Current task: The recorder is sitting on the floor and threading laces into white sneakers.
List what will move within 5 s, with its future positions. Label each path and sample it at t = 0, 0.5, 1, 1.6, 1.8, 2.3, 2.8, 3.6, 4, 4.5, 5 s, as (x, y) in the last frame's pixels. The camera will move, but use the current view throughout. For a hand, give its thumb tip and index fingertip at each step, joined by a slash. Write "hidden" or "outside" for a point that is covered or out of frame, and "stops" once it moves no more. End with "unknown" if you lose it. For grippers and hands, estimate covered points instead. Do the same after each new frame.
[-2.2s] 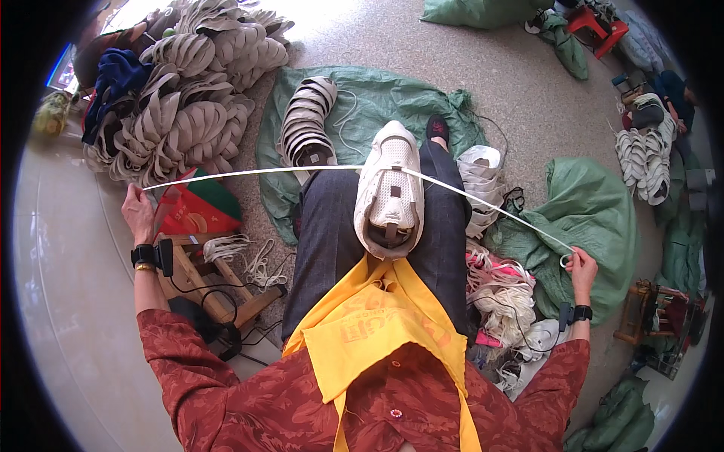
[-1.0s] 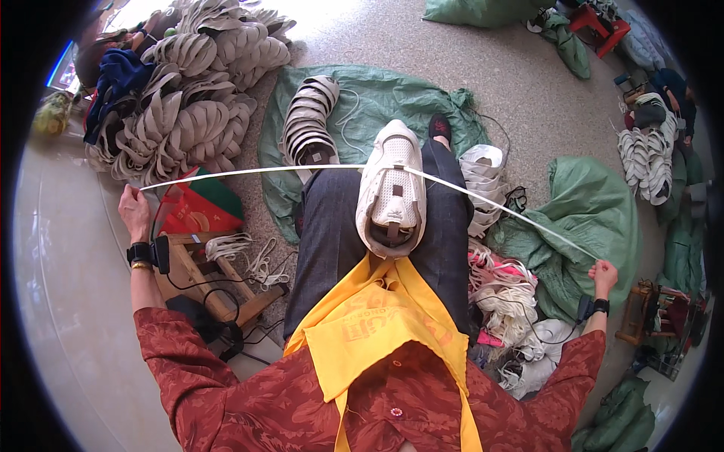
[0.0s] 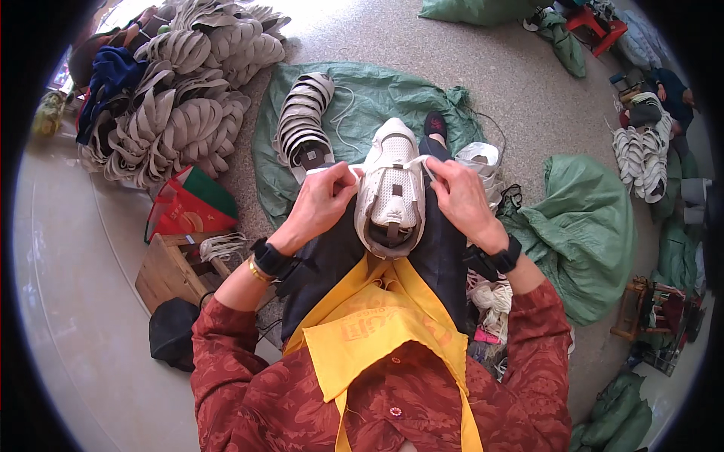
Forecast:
left hand: (353, 186)/(349, 187) (362, 172)/(358, 173) (364, 170)/(360, 172) (373, 155)/(368, 158) (373, 157)/(368, 159) (375, 160)/(369, 159) (380, 163)/(372, 163) (388, 168)/(373, 162) (404, 180)/(384, 153) (402, 181)/(383, 157) (392, 183)/(378, 165)
right hand: (437, 179)/(430, 165) (422, 162)/(419, 151) (418, 161)/(418, 157) (415, 166)/(418, 162) (415, 166)/(418, 162) (415, 166)/(418, 162) (414, 164)/(421, 164) (412, 183)/(420, 169) (419, 179)/(420, 167) stops

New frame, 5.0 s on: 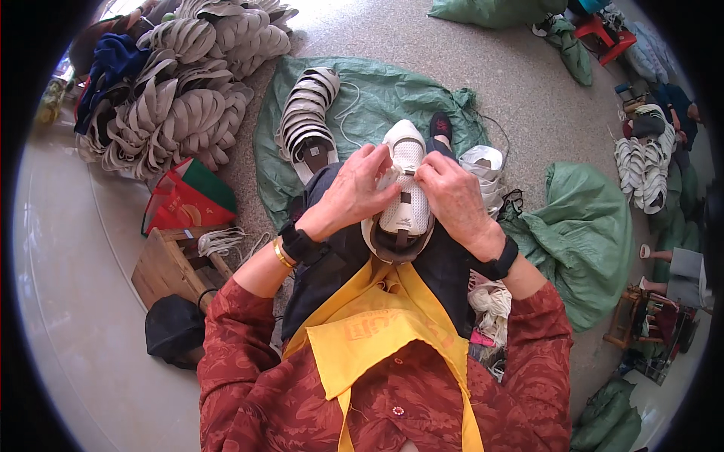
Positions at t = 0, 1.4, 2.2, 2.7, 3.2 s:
white sneaker: (403, 192) (402, 193) (408, 208) stops
white shoelace: (407, 173) (411, 177) (451, 160) (450, 149) (448, 149)
left hand: (399, 186)/(385, 167) (393, 175)/(386, 165) (446, 171)/(439, 166) (446, 153)/(444, 155) (442, 151)/(439, 152)
right hand: (424, 179)/(425, 176) (417, 200)/(424, 197) (477, 150)/(469, 144) (463, 133)/(448, 122) (453, 155)/(448, 143)

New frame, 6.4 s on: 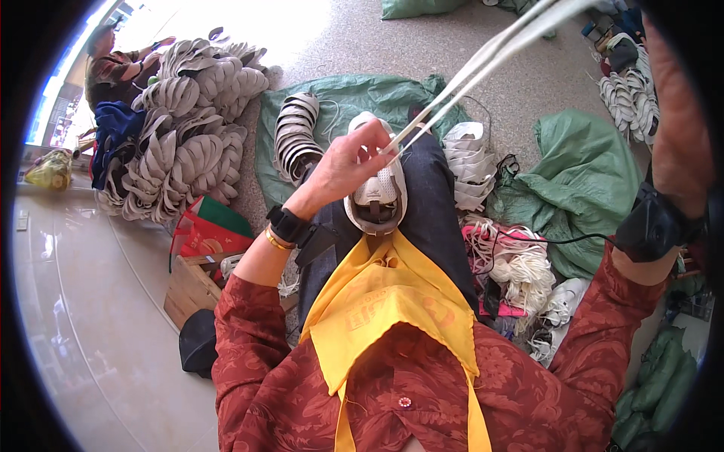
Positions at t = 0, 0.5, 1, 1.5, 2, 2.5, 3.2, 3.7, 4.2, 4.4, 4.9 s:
white sneaker: (377, 183) (377, 183) (377, 183) (377, 183) (377, 183) (369, 170) stops
white shoelace: (436, 111) (377, 194) (365, 161) (369, 162) (372, 159) (376, 160) stops
left hand: (388, 154)/(380, 147) (328, 193)/(315, 194) (232, 192)/(229, 195) (217, 225)/(216, 223) (341, 172)/(334, 169) (360, 178)/(357, 171) (360, 151)/(355, 155) (367, 155)/(362, 158) (369, 155)/(364, 160) (361, 152)/(358, 158) (358, 151)/(356, 156)

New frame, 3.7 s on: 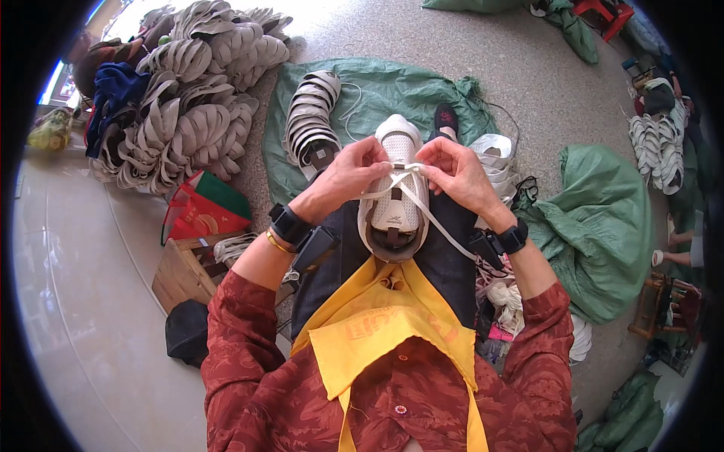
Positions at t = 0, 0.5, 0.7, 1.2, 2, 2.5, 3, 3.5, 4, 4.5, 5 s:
left hand: (390, 164)/(384, 166) (392, 165)/(386, 169) (384, 160)/(379, 166) (382, 158)/(378, 164) (380, 162)/(378, 160) (386, 165)/(386, 163) (384, 189)/(370, 188) (345, 201)/(332, 200) (345, 188)/(335, 184) (319, 198)/(310, 194) (249, 194)/(241, 192)
right hand: (421, 167)/(419, 160) (423, 154)/(417, 154) (423, 155)/(415, 155) (423, 152)/(416, 154) (423, 191)/(431, 189) (464, 204)/(468, 207) (426, 198)/(433, 197) (425, 195)/(429, 190) (430, 188)/(427, 177) (467, 189)/(465, 183) (560, 219)/(558, 212)

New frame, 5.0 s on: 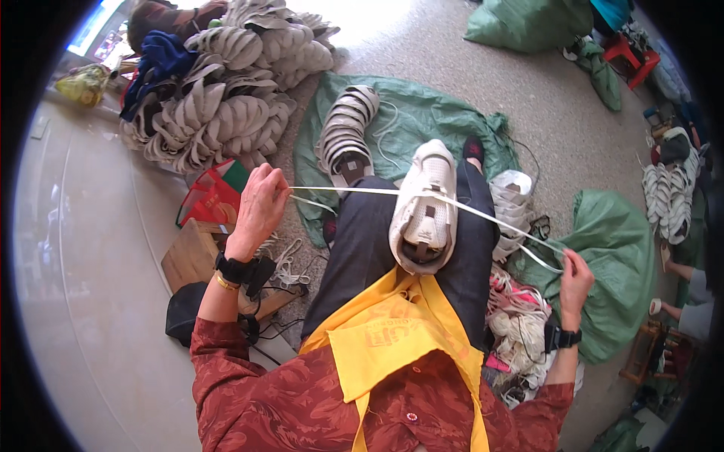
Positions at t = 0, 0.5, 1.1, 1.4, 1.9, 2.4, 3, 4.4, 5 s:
left hand: (286, 189)/(279, 185) (211, 157)/(209, 159) (196, 169)/(194, 169) (195, 170)/(192, 170) (208, 118)/(204, 123) (366, 213)/(357, 212) (388, 200)/(379, 201) (408, 186)/(394, 186) (419, 189)/(405, 185)
right hand: (569, 257)/(568, 250) (588, 266)/(587, 259) (594, 274)/(594, 268) (590, 279)/(589, 277) (589, 243)/(584, 245) (469, 228)/(463, 227) (460, 194)/(458, 192) stops

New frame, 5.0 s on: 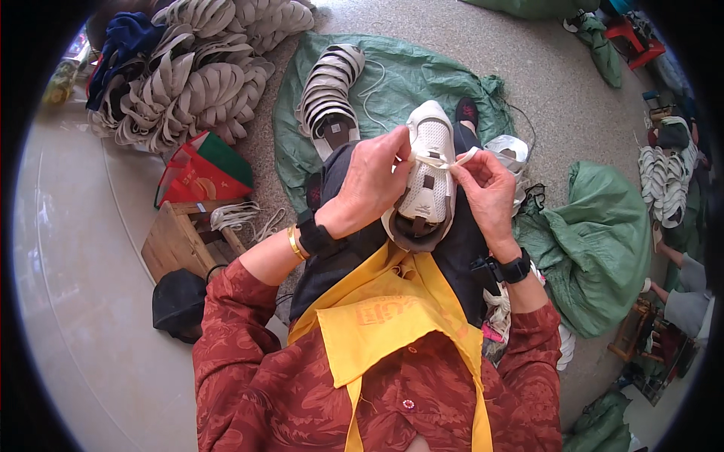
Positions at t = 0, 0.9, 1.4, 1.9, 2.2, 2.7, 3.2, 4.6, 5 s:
white shoelace: (431, 162) (429, 161) (428, 161) (422, 162) (412, 164) (416, 166) (449, 186) (421, 171) (425, 172)
left hand: (414, 154)/(398, 150) (409, 173)/(404, 161) (405, 173)/(402, 162) (404, 167)/(396, 159) (404, 165)/(399, 159) (407, 171)/(402, 163) (407, 170)/(401, 163) (241, 144)/(242, 160) (399, 169)/(390, 163)
right hand: (454, 164)/(458, 160) (456, 175)/(454, 167) (449, 178)/(445, 169) (431, 186)/(435, 178) (416, 168)/(421, 162) (426, 170)/(429, 168) (516, 265)/(525, 262) (580, 240)/(576, 244) (467, 192)/(464, 184)

